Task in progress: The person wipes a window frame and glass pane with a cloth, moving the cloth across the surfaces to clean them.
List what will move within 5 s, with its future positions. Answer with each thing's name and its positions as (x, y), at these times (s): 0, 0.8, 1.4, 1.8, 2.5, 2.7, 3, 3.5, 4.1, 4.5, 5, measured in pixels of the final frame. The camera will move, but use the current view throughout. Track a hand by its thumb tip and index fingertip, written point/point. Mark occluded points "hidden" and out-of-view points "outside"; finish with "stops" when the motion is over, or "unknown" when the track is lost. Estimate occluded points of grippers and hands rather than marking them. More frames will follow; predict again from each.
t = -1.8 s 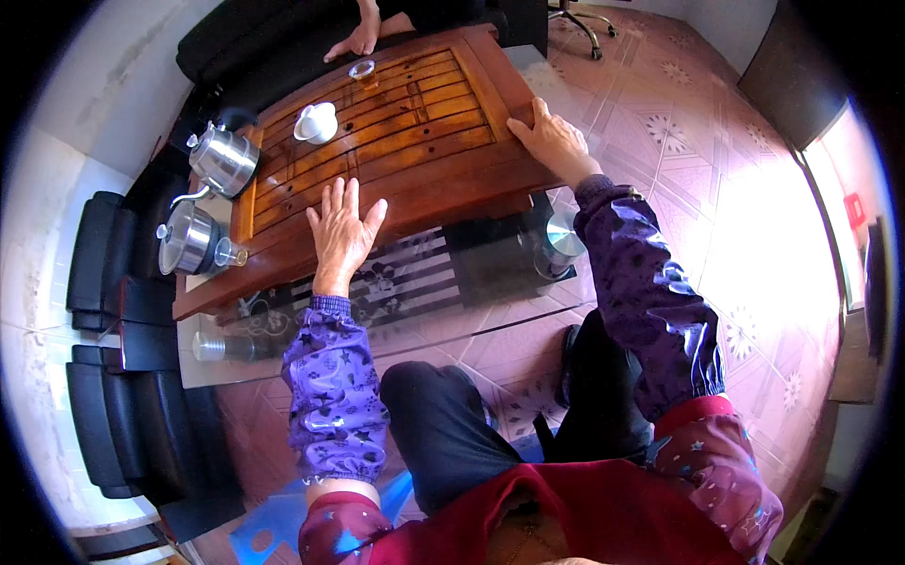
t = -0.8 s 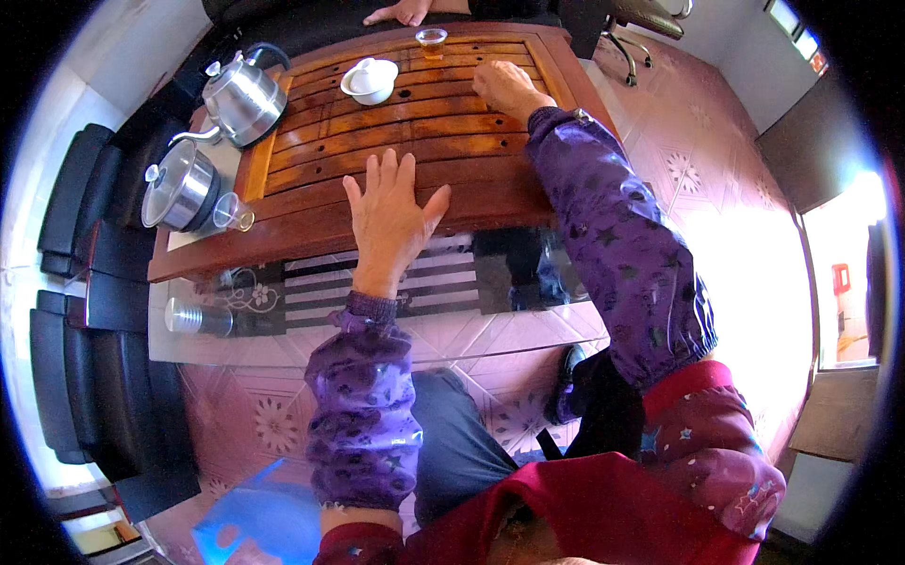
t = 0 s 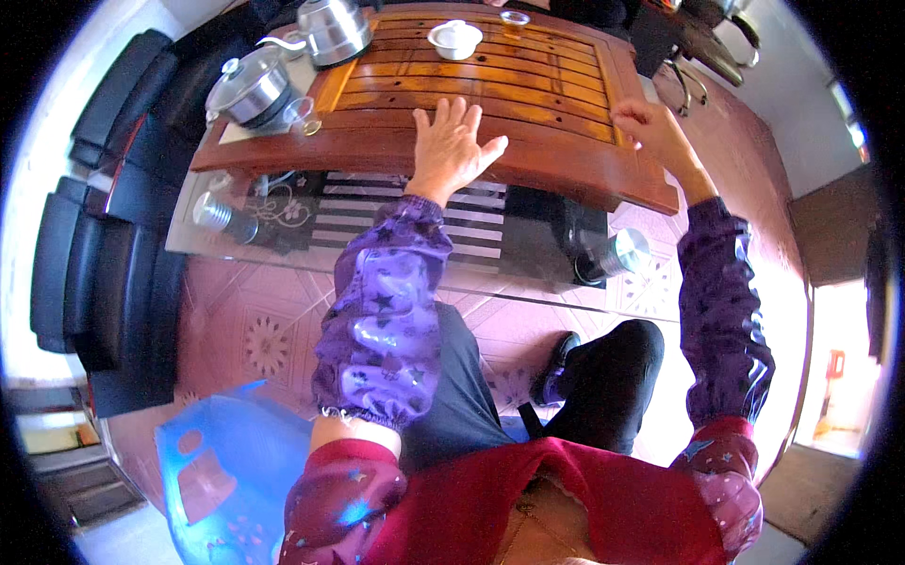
left hand: (498, 139)/(466, 105) (479, 153)/(457, 115) (559, 119)/(525, 86) (551, 131)/(521, 107) unknown
right hand: (613, 118)/(611, 114) (645, 131)/(639, 126) (606, 119)/(598, 120) (611, 54)/(605, 60) outside outside (613, 53)/(615, 50) (618, 174)/(634, 161) (626, 330)/(622, 337) (696, 378)/(689, 383) (697, 353)/(686, 353)

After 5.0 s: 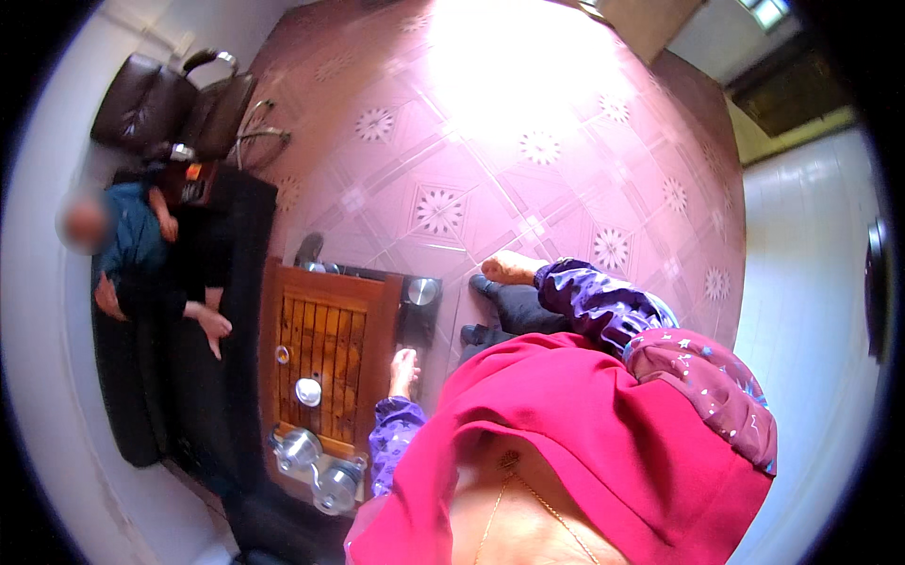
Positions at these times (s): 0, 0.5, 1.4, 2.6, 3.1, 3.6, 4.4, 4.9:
left hand: (412, 350)/(412, 349) (426, 308)/(423, 307) (457, 155)/(453, 163) outside/(499, 6) outside outside outside outside
right hand: (489, 277)/(489, 276) (566, 249)/(564, 251) (601, 164)/(600, 167) (607, 27)/(606, 32) (600, 4)/(599, 8) outside outside outside

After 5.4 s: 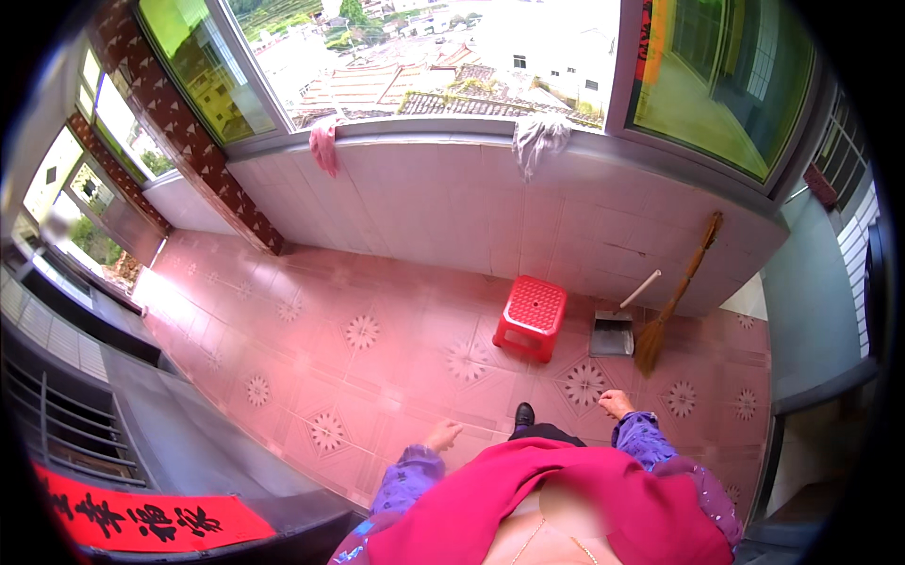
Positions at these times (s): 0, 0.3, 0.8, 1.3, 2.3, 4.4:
light grey cleaning cloth: (539, 140) (539, 140) (547, 145) (546, 161) (555, 206) (477, 157)
left hand: (461, 425)/(459, 426) (454, 406)/(454, 409) (464, 349)/(463, 355) (484, 285)/(481, 289) (523, 184)/(530, 182) (498, 154)/(482, 150)
right hand: (597, 401)/(598, 401) (589, 331)/(594, 320) (559, 145)/(575, 126) (561, 149)/(559, 138) (591, 206)/(580, 201) (592, 146)/(587, 142)

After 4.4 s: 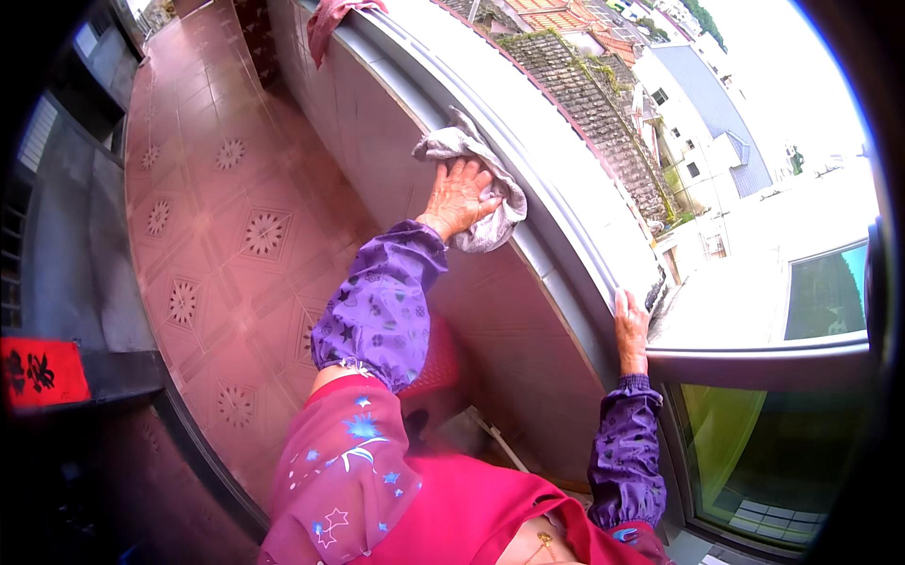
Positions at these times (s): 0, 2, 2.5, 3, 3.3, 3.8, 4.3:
light grey cleaning cloth: (475, 181) (549, 291) (473, 217) (548, 311) (475, 200) (513, 213) (549, 274)
left hand: (501, 206)/(489, 179) (571, 306)/(548, 283) (479, 208)/(462, 206) (571, 319)/(551, 299) (494, 199)/(475, 191) (532, 240)/(522, 221) (557, 271)/(558, 267)
right hand: (619, 304)/(620, 292) (589, 270)/(590, 246) (581, 299)/(560, 282) (586, 295)/(571, 281) (591, 306)/(576, 289) (588, 297)/(579, 271) (554, 307)/(562, 285)

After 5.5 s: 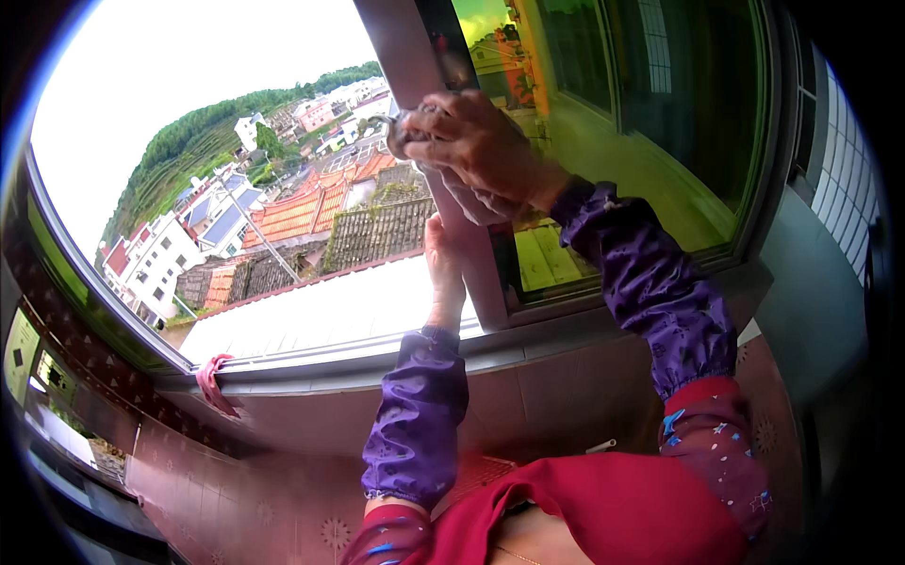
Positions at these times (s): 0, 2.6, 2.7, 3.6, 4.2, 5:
light grey cleaning cloth: (452, 167) hidden hidden outside outside outside
left hand: (432, 221)/(453, 210) (491, 248)/(474, 231) (494, 253)/(477, 240) (464, 154)/(421, 143) (479, 139)/(396, 110) (483, 133)/(398, 101)

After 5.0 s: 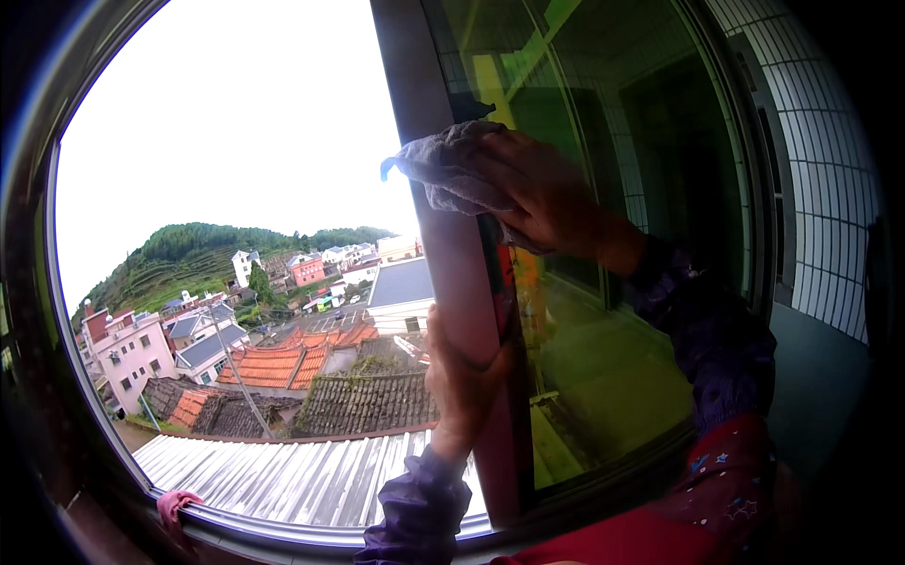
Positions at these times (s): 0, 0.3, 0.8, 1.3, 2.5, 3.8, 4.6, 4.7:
light grey cleaning cloth: (450, 169) (450, 29) (450, 208) (509, 147) (588, 339) hidden (428, 279) (393, 282)
left hand: (508, 345)/(428, 306) (511, 349)/(434, 307) (472, 342)/(407, 307) (511, 346)/(501, 305) (503, 344)/(486, 309) (498, 350)/(478, 312) (489, 467)/(476, 444) (486, 475)/(473, 453)
right hand: (487, 191)/(465, 143) (441, 11)/outside (490, 236)/(468, 199) (551, 157)/(535, 108) (602, 326)/(593, 307) unknown

